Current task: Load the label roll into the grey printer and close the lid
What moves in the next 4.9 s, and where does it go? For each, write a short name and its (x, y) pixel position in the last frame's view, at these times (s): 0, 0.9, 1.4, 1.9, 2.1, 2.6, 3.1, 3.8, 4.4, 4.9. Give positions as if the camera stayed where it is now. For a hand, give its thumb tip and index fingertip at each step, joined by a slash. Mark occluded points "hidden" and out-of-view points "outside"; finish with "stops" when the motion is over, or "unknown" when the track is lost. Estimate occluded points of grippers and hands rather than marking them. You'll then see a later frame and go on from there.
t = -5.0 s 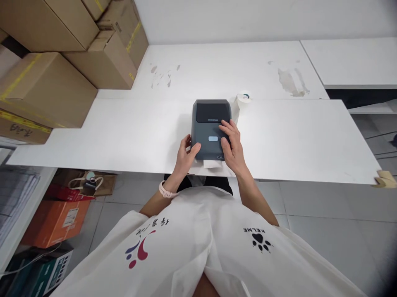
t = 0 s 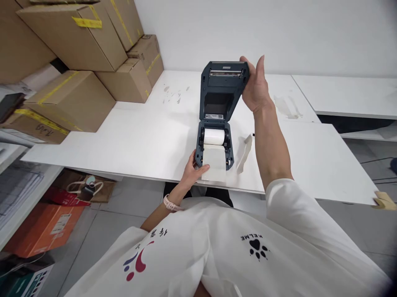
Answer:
grey label printer with hinged lid: (216, 120) (216, 140) (216, 141) (217, 141) (216, 141) (216, 142) (217, 141) (216, 118) stops
thick white label roll: (214, 137) (214, 137) (214, 137) (214, 137) (214, 137) (214, 137) (214, 137) (214, 137) (238, 125) (242, 122)
left hand: (209, 164)/(198, 149) (209, 151)/(201, 142) (209, 153)/(201, 143) (211, 172)/(202, 182) (211, 172)/(202, 182) (191, 150)/(196, 142) (194, 148)/(197, 139) (203, 143)/(201, 128) stops
right hand: (266, 51)/(241, 55) (224, 152)/(230, 139) (223, 154)/(229, 140) (223, 152)/(229, 138) (220, 147)/(234, 131) (233, 151)/(235, 137) (244, 149)/(236, 136) (226, 107)/(228, 88) (237, 140)/(227, 116) (236, 126)/(241, 114)

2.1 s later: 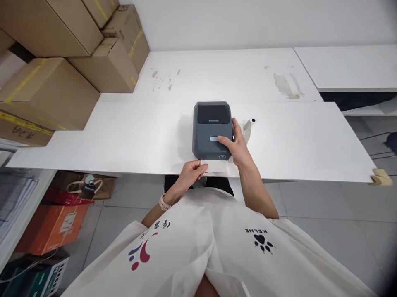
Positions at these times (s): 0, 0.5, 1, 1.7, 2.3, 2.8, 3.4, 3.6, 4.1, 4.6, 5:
grey label printer with hinged lid: (213, 130) (213, 132) (214, 131) (212, 105) stops
thick white label roll: (211, 126) (211, 126) (211, 126) (211, 126) (237, 112) (240, 107) stops
thin white label roll: (250, 123) (250, 123) (250, 123) (250, 123) (250, 123) (250, 123) (259, 131) (257, 133) (268, 128) (213, 146) (210, 131)
left hand: (210, 164)/(201, 175) (187, 143)/(191, 134) (189, 141)/(192, 130) (200, 133)/(196, 117) stops
right hand: (218, 137)/(232, 118) (232, 140)/(234, 125) (244, 138)/(235, 124) (222, 91)/(224, 67) (235, 129)/(224, 101) (234, 112)/(239, 99) (273, 125)/(266, 129) (252, 133)/(258, 133) (258, 135)/(260, 126) (213, 149)/(210, 142) (215, 134)/(212, 130)

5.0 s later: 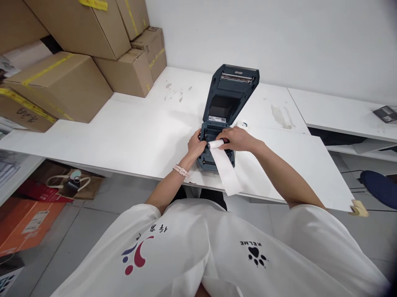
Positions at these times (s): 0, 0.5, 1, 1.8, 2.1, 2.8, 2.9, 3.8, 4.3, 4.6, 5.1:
grey label printer with hinged lid: (219, 122) (218, 121) (219, 121) (219, 121) (219, 121) (221, 121) (220, 122) (220, 143) (220, 143) (219, 143) (225, 138)
left hand: (205, 144)/(205, 129) (206, 144)/(204, 129) (209, 142)/(204, 127) (211, 141)/(203, 127) (212, 141)/(204, 126) (214, 154)/(202, 137) (213, 161)/(199, 143) (215, 154)/(209, 144) (215, 174)/(212, 186) (213, 174)/(209, 186) (194, 147)/(194, 147)
right hand: (220, 147)/(217, 142) (218, 146)/(215, 144) (211, 176)/(212, 162) (217, 172)/(214, 169) (217, 171)/(213, 169) (253, 133)/(252, 118) (269, 97)/(265, 85) (230, 156)/(221, 148) (229, 156)/(223, 150) (221, 156)/(218, 153) (246, 139)/(256, 113)

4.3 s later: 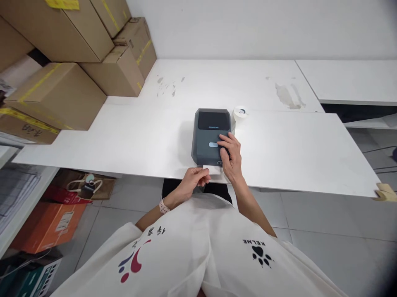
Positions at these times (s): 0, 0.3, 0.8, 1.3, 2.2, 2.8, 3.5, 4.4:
grey label printer with hinged lid: (212, 137) (212, 137) (212, 132) (212, 115) stops
thick white label roll: (239, 116) (239, 116) (239, 116) (239, 116) (239, 116) (247, 113) (208, 132) (211, 132)
thin white label roll: (208, 140) (208, 140) (208, 140) (208, 140) (248, 139) (245, 136) stops
left hand: (210, 170)/(208, 182) (208, 170)/(205, 182) (186, 144)/(187, 143) (199, 138)/(198, 129) (195, 139)/(197, 126) stops
right hand: (222, 150)/(216, 144) (214, 151)/(212, 147) (233, 131)/(242, 99) (225, 89)/(217, 89) (245, 143)/(244, 137) (238, 107)/(236, 108) (208, 139)/(202, 128) (199, 165)/(200, 154)

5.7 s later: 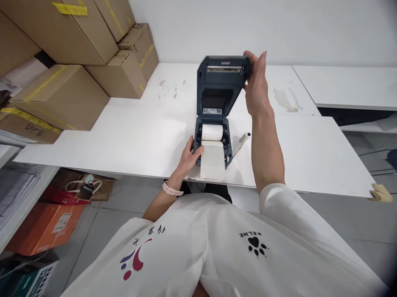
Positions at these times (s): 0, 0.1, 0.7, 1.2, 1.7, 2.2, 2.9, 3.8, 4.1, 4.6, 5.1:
grey label printer with hinged lid: (213, 115) (214, 123) (213, 136) (214, 137) (214, 137) (213, 138) (214, 114) stops
thick white label roll: (212, 132) (212, 132) (212, 132) (212, 132) (212, 132) (212, 132) (212, 132) (254, 98) (242, 110) stops
thin white label roll: (246, 137) (246, 137) (246, 137) (246, 137) (246, 137) (246, 137) (246, 137) (246, 137) (246, 137) (250, 135) (210, 133)
left hand: (202, 145)/(193, 135) (188, 139)/(186, 133) (204, 146)/(200, 139) (198, 155)/(192, 150) (209, 171)/(206, 185) (198, 159)/(193, 144) (199, 139)/(196, 129) stops
right hand: (277, 51)/(238, 57) (269, 89)/(239, 88) (228, 152)/(219, 143) (229, 151)/(221, 144) (217, 151)/(213, 146) (228, 159)/(231, 143) (234, 78)/(252, 45) (247, 106)/(253, 87) (237, 114)/(244, 101) (251, 137)/(245, 130) (209, 138)/(204, 130)

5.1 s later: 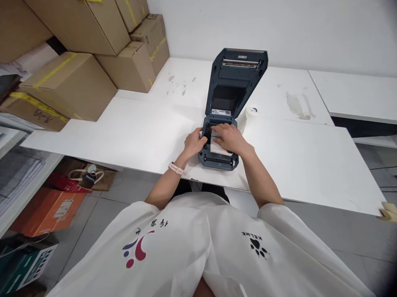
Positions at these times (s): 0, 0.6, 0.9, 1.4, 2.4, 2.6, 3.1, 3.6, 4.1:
grey label printer with hinged lid: (223, 115) (222, 114) (222, 114) (223, 114) (222, 139) (221, 139) (221, 140) (226, 136) (223, 116)
left hand: (203, 139)/(204, 130) (210, 138)/(206, 126) (211, 137)/(205, 126) (217, 156)/(201, 137) (217, 148)/(208, 135) (205, 155)/(198, 149) (219, 173)/(214, 184) (192, 144)/(195, 145) (210, 139)/(205, 123)
right hand: (216, 139)/(211, 130) (219, 163)/(210, 158) (221, 167)/(210, 159) (258, 124)/(254, 110) (234, 149)/(227, 147) (235, 150)/(226, 148) (224, 152)/(219, 148) (237, 158)/(251, 132) (250, 72)/(258, 46)

